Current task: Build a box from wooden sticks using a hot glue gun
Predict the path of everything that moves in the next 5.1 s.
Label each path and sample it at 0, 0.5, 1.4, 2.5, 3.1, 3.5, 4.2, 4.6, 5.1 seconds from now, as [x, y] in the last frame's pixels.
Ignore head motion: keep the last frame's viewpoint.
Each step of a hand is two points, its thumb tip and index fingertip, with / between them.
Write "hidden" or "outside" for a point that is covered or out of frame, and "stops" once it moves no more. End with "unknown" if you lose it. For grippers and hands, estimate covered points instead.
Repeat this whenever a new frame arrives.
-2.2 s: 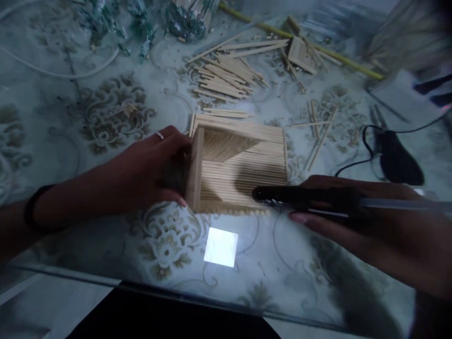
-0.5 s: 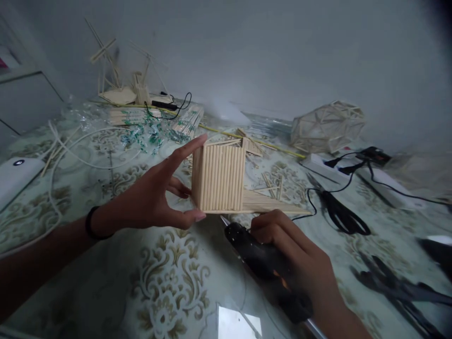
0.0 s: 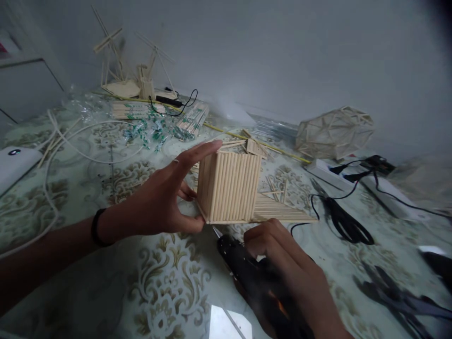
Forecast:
partly built wooden stick box: [237, 193] [236, 193] [238, 192] [239, 193] [239, 193] [238, 193] [239, 187] stops
black hot glue gun: [260, 287] [256, 285] [264, 284] [280, 289] [293, 287] [298, 288] [269, 286] [236, 272] [247, 271]
left hand: [200, 216]/[229, 144] [201, 216]/[231, 148] [208, 221]/[229, 145] [195, 213]/[223, 144] [193, 214]/[219, 145] [193, 214]/[217, 145] [198, 215]/[217, 137] [200, 216]/[217, 134] [202, 215]/[217, 132]
right hand: [246, 259]/[251, 269] [243, 261]/[248, 269] [246, 260]/[255, 274] [259, 254]/[268, 277] [269, 254]/[279, 275] [271, 254]/[274, 268] [256, 261]/[256, 260] [244, 249]/[233, 248] [246, 247]/[239, 246]

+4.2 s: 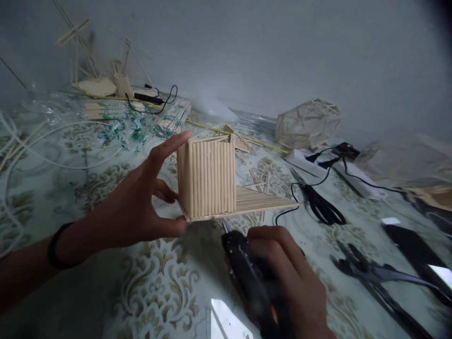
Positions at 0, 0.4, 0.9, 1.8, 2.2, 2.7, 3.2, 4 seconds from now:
black hot glue gun: [251, 281] [218, 272] [230, 268] [261, 263] [260, 261] [237, 264] [221, 273] [255, 259]
right hand: [238, 257]/[238, 256] [226, 246]/[214, 247] [229, 243]/[221, 243] [247, 241]/[245, 244] [248, 239]/[247, 242] [232, 239]/[229, 241] [222, 246]/[215, 250] [245, 240]/[244, 246]

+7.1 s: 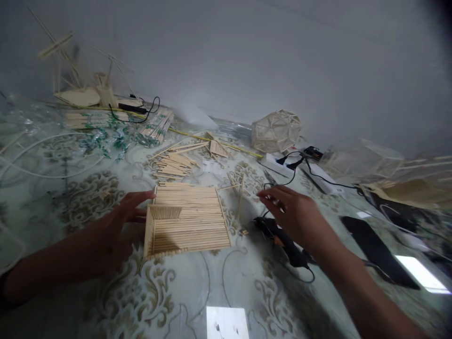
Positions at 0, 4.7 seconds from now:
short wooden stick: [229, 186] [204, 285]
left hand: [136, 233]/[149, 195] [191, 317]/outside

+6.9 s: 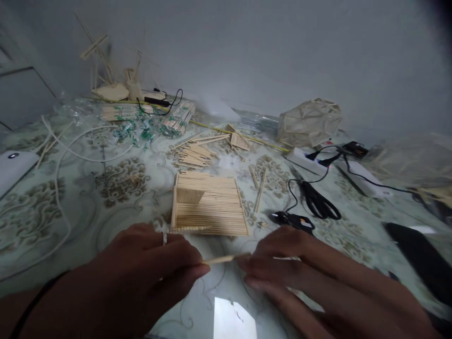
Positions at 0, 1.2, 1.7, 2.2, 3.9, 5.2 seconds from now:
dark cutting pliers: hidden hidden [311, 230] [311, 230] outside [262, 308]
short wooden stick: [220, 260] [194, 223] [197, 225] [196, 224] [242, 274] [279, 322]
left hand: [201, 263]/[194, 272] [176, 227]/[181, 225] unknown
right hand: [246, 272]/[228, 264] [213, 217]/[205, 225] [213, 229]/[207, 227] [214, 226]/[208, 227] [382, 329]/[369, 296] [270, 312]/[263, 296]

